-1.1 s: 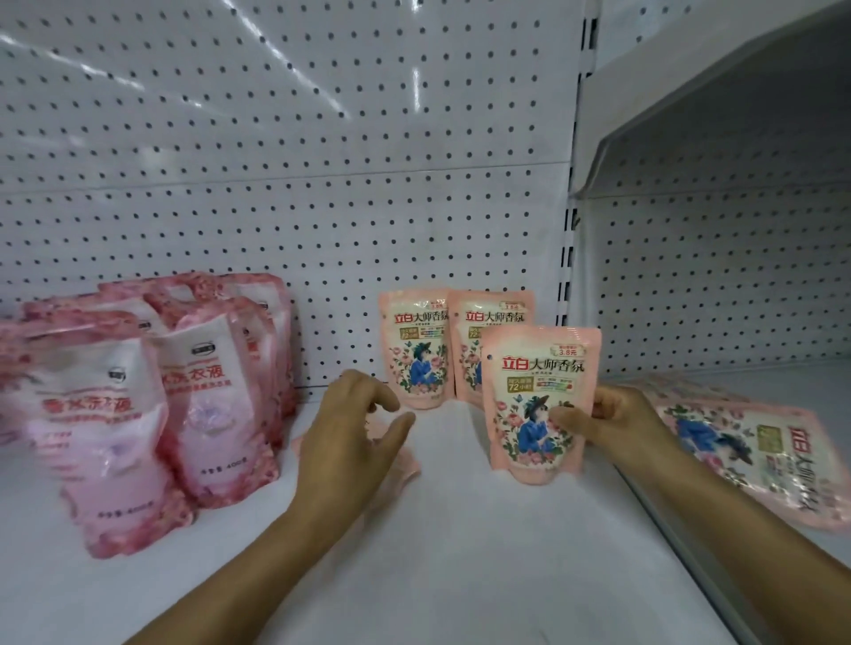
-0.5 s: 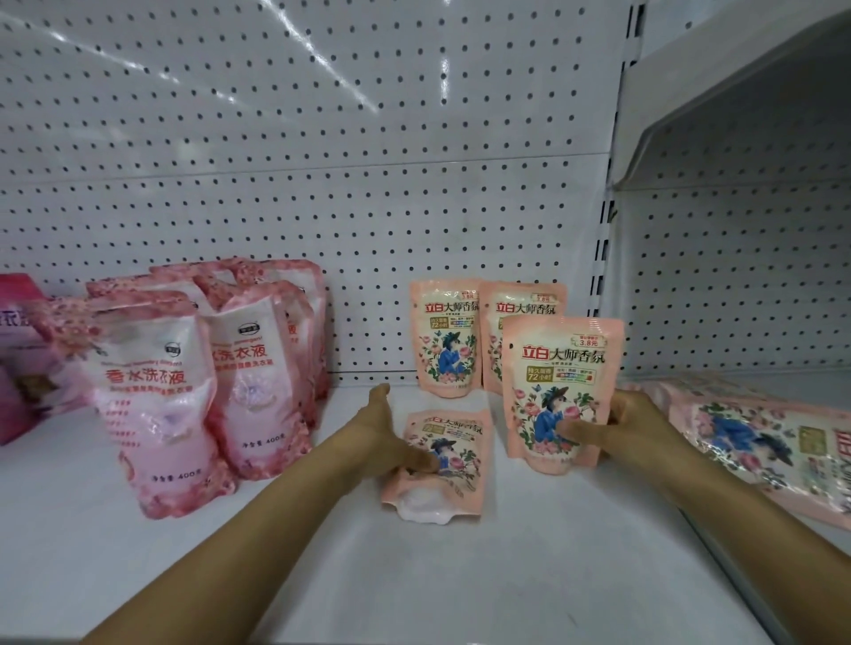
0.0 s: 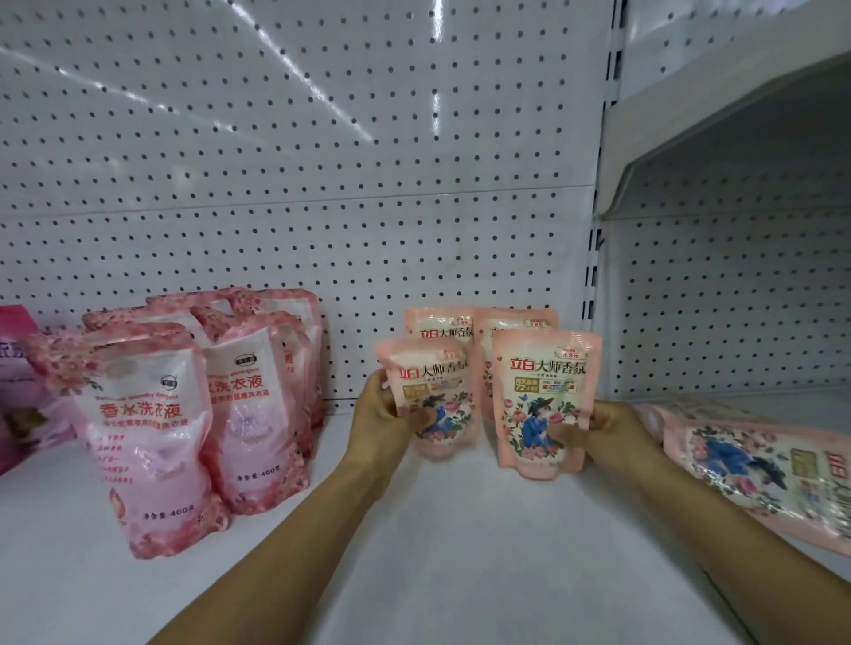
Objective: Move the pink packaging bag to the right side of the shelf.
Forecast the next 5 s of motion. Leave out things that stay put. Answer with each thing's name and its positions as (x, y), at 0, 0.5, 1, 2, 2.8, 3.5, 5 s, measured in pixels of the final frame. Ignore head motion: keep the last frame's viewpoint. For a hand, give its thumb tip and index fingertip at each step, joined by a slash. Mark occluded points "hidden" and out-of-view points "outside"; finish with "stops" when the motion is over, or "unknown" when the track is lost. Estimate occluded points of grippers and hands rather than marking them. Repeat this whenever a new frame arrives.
peach-pink detergent pouch: (544, 403) (534, 384) (515, 378) (525, 329) stops
peach-pink detergent pouch: (432, 395) (451, 383) (442, 373) (456, 334) stops
peach-pink detergent pouch: (765, 476) (765, 476) (765, 476) (506, 397) (443, 404) (409, 357) (447, 396)
peach-pink detergent pouch: (691, 415) (691, 415) (691, 415) (691, 415) (622, 433) (496, 400) (531, 398)
left hand: (433, 419)/(415, 379) (443, 395)/(439, 382) (442, 398)/(425, 380) (513, 427)/(502, 409) (455, 397)/(427, 385) (447, 367)/(440, 367) (433, 425)/(422, 391)
right hand: (548, 433)/(548, 420) (532, 426)/(532, 398) (520, 427)/(539, 387) (637, 366)/(642, 345) (623, 375)/(611, 390) (561, 387)/(556, 404) (556, 440)/(574, 400)

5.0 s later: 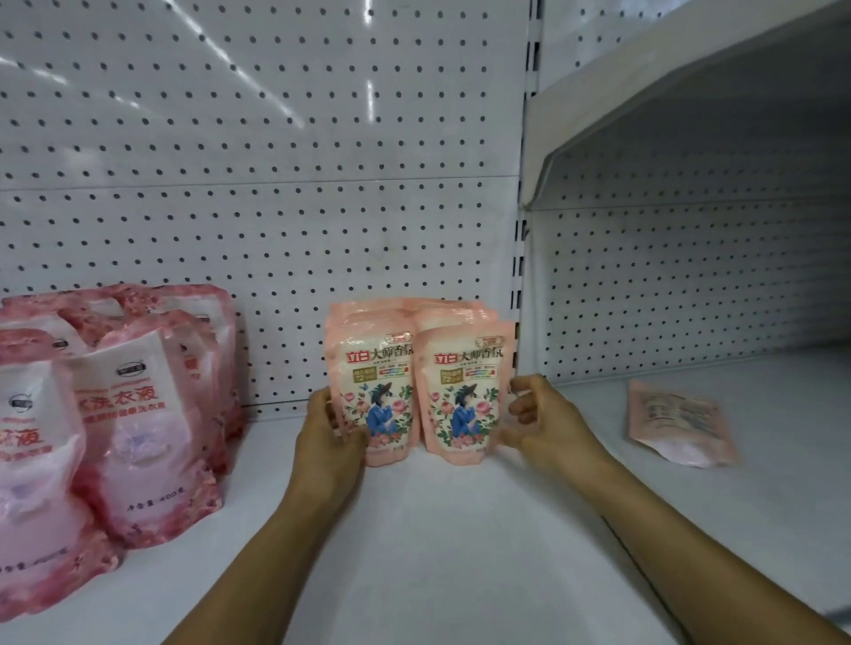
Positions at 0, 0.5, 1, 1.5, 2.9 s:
peach-pink detergent pouch: (681, 424) (656, 401) (521, 374) (441, 432) (435, 411)
left hand: (365, 426)/(352, 391) (357, 393)/(308, 366) (462, 361)/(490, 379) (436, 424)/(433, 402) (395, 480)/(363, 448)
right hand: (489, 431)/(505, 389) (662, 394)/(667, 413) (596, 371)/(544, 345) (466, 483)/(451, 462) (463, 469)/(467, 447)

